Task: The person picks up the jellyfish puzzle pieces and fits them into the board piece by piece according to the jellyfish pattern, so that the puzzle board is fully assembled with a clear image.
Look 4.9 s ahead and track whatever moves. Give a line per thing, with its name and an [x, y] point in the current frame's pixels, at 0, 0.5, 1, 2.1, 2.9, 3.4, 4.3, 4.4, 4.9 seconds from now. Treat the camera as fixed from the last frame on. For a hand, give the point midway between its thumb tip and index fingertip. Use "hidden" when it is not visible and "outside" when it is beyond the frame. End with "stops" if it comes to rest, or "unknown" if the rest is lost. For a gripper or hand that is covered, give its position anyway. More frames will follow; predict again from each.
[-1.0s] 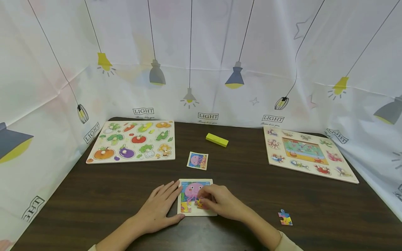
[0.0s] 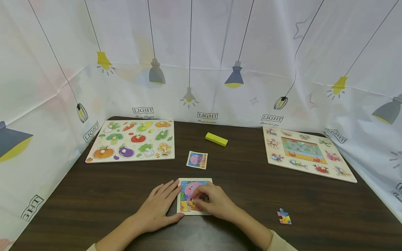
right hand: [201, 198] [199, 202] [199, 201] [215, 203] [256, 194] [276, 202] [286, 215] [286, 215] [281, 214]

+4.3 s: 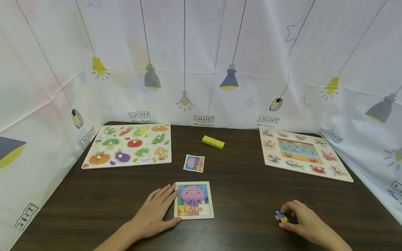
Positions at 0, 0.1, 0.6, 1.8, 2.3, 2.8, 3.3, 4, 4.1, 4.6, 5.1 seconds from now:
blue, pink and yellow jigsaw piece: [281, 218] [282, 217] [280, 220] [243, 206] [227, 202] [215, 203] [207, 207] [204, 207] stops
right hand: [283, 216] [284, 216] [279, 215] [244, 199] [229, 196] [218, 198] [212, 203] stops

